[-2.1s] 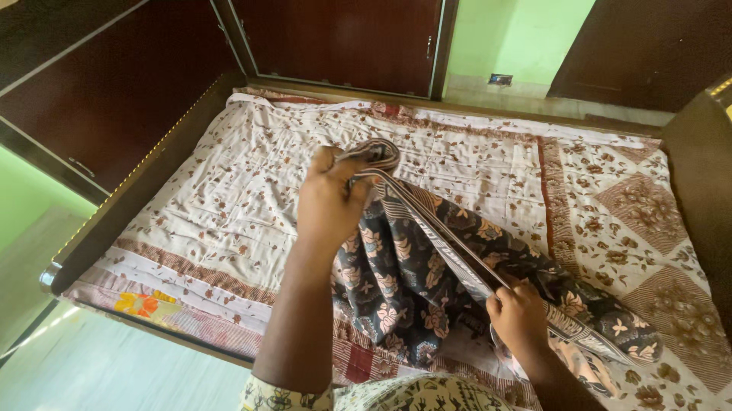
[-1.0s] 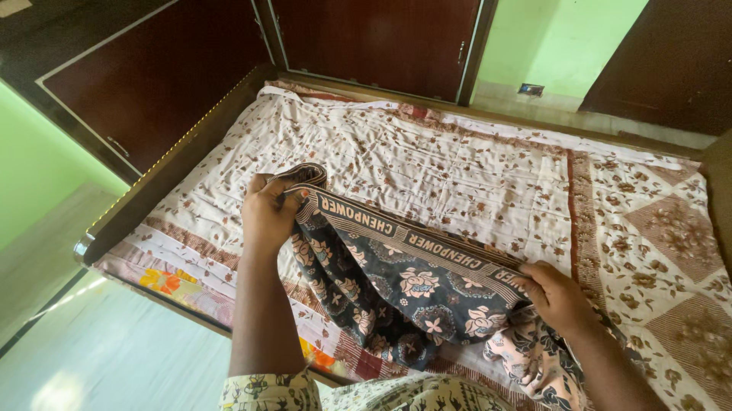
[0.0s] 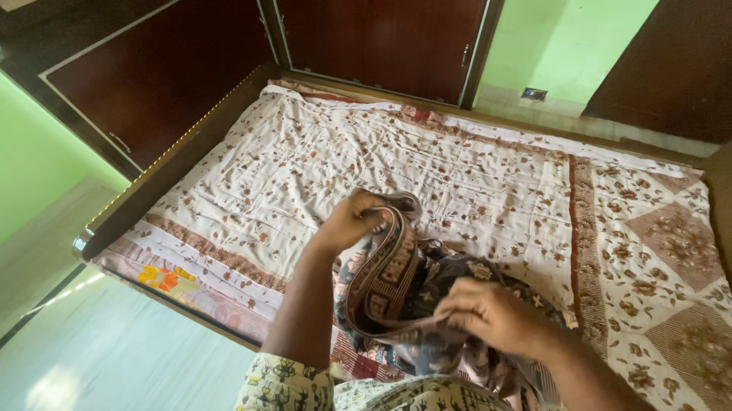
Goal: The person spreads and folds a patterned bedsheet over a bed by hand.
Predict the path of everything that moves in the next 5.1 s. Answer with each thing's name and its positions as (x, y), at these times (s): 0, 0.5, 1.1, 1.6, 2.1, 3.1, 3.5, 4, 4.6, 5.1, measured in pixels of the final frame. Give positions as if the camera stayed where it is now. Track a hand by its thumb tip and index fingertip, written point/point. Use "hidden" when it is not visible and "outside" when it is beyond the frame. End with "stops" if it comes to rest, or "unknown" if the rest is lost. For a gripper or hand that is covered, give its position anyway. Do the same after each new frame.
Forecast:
black and peach floral bedsheet: (435, 303) (440, 302) (442, 305) (457, 298) (448, 290) (435, 263) (425, 242) (422, 231) (418, 241) (410, 253)
left hand: (383, 219)/(388, 213) (442, 230)/(440, 221) (420, 225)/(418, 205) (427, 212)/(421, 193) (405, 208)/(400, 190) (349, 214)/(349, 197) (336, 227)/(340, 211) (338, 218)/(332, 202) (341, 205)/(333, 192) (319, 196)/(312, 185)
right hand: (447, 328)/(439, 323) (455, 243)/(455, 233) (471, 268)/(462, 242) (462, 335)/(480, 311) (468, 313)/(493, 310) (465, 355)/(482, 344) (503, 214)/(503, 212) (380, 279)/(401, 254) (460, 260)/(482, 230) (522, 269)/(534, 265)

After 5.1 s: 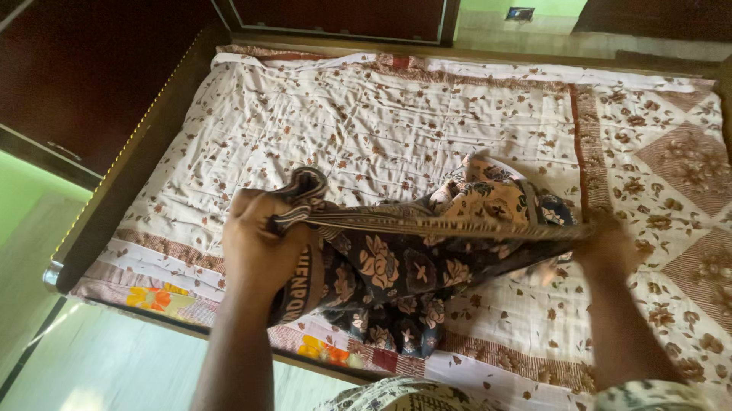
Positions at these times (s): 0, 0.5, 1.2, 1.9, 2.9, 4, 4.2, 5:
black and peach floral bedsheet: (417, 257) (442, 262) (453, 267) (426, 280) (423, 298) (477, 287) (477, 323) (449, 345)
left hand: (297, 225)/(287, 214) (307, 280)/(300, 257) (338, 274)/(332, 251) (334, 249)/(322, 227) (328, 230)/(317, 208) (335, 182)/(332, 153) (345, 230)/(341, 206) (308, 240)/(300, 210)
right hand: (540, 244)/(552, 235) (615, 232)/(617, 221) (382, 264)/(371, 244) (467, 152)/(461, 143) (420, 285)/(415, 270) (609, 200)/(596, 192) (579, 258)/(565, 248) (536, 282)/(520, 267)

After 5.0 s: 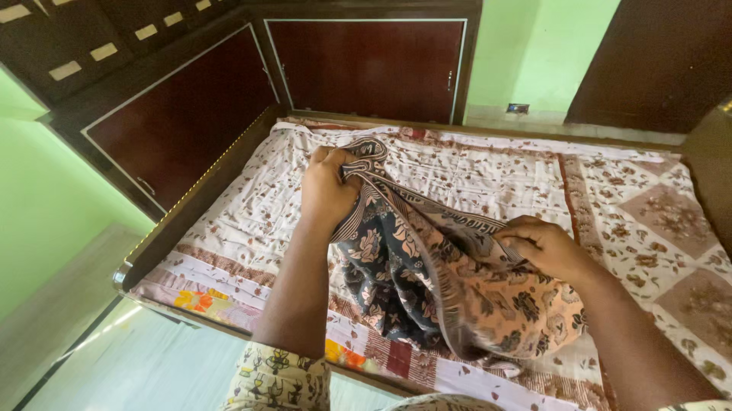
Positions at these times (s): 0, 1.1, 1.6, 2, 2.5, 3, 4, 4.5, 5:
black and peach floral bedsheet: (440, 274) (419, 283) (437, 288) (442, 288) (435, 283) (422, 242) (415, 281) (411, 285) (420, 271)
left hand: (354, 178)/(352, 158) (378, 179)/(379, 157) (407, 179)/(403, 158) (418, 184)/(417, 164) (385, 169)/(384, 150) (334, 133)/(333, 112) (340, 193)/(341, 174) (393, 201)/(401, 178) (406, 181)/(406, 166)
right hand: (506, 245)/(496, 238) (435, 265)/(429, 256) (412, 248)/(430, 238) (427, 247)/(449, 231) (454, 273)/(458, 272) (537, 243)/(527, 229) (497, 233)/(496, 222) (426, 216)/(419, 207) (423, 183)/(424, 177)

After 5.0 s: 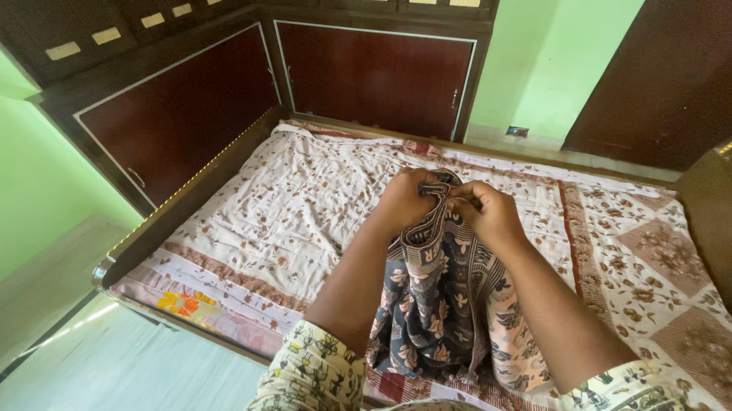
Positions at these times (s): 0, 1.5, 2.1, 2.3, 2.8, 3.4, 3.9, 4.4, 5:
black and peach floral bedsheet: (444, 295) (437, 264) (429, 290) (433, 285) (448, 284) (426, 297) (430, 300) (433, 301) (428, 294)
left hand: (433, 200)/(433, 184) (399, 150)/(398, 129) (395, 177)/(391, 155) (393, 177)/(388, 157) (390, 178)/(385, 158) (380, 180)/(378, 161) (404, 194)/(404, 170) (417, 200)/(418, 175) (391, 192)/(388, 167)
right hand: (451, 204)/(452, 197) (476, 248)/(476, 238) (448, 280)/(445, 272) (481, 258)/(479, 247) (557, 239)/(558, 223) (430, 313)/(402, 305) (429, 270)/(454, 247) (432, 268)/(462, 252) (472, 267)/(475, 258)

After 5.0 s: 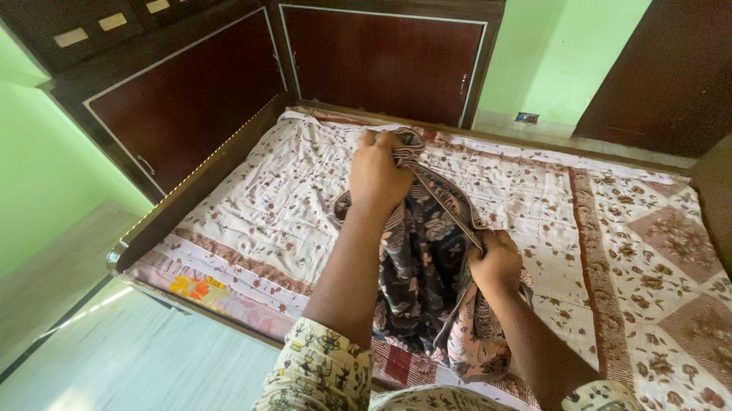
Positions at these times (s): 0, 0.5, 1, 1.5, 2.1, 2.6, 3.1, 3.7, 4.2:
black and peach floral bedsheet: (435, 274) (428, 271) (471, 199) (452, 270) (433, 291) (451, 289) (450, 290) (445, 284) (440, 288)
left hand: (400, 172)/(397, 147) (387, 163)/(383, 143) (345, 71)/(335, 48) (349, 179)/(348, 160) (384, 195)/(382, 172) (435, 200)/(439, 176) (438, 205)/(439, 172) (399, 188)/(396, 161) (408, 200)/(407, 171)
right hand: (479, 249)/(482, 240) (483, 282)/(490, 278) (681, 156)/(668, 135) (561, 230)/(555, 221) (463, 272)/(453, 270) (458, 203)/(459, 191) (462, 222)/(461, 204) (513, 242)/(512, 232) (454, 251)/(442, 225)

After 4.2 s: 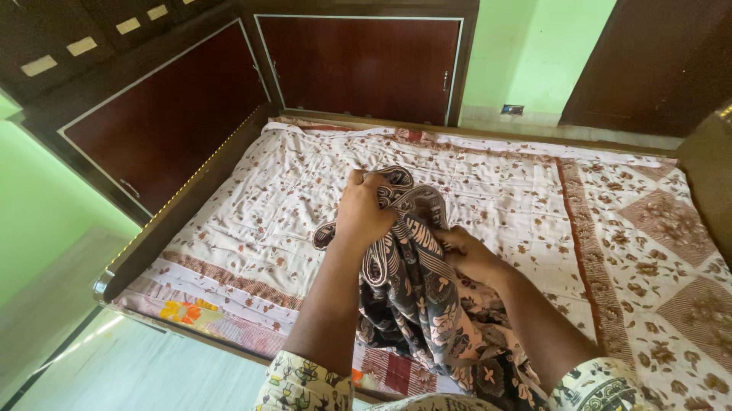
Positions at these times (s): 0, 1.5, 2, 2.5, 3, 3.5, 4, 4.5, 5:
black and peach floral bedsheet: (429, 303) (443, 290) (457, 295) (521, 208) (514, 307) (475, 293) (407, 233) (384, 240) (393, 249)
left hand: (388, 214)/(385, 184) (368, 213)/(359, 190) (396, 230)/(383, 197) (486, 68)/(454, 43) (502, 228)/(481, 204) (459, 216)/(436, 202) (389, 171)/(374, 166) (327, 221)/(327, 212) (362, 214)/(356, 212)
right hand: (442, 260)/(428, 233) (540, 236)/(536, 209) (569, 213)/(568, 201) (666, 97)/(678, 86) (540, 230)/(545, 218) (489, 218)/(491, 204) (408, 176)/(409, 166) (391, 188)/(394, 184) (378, 200)/(378, 196)

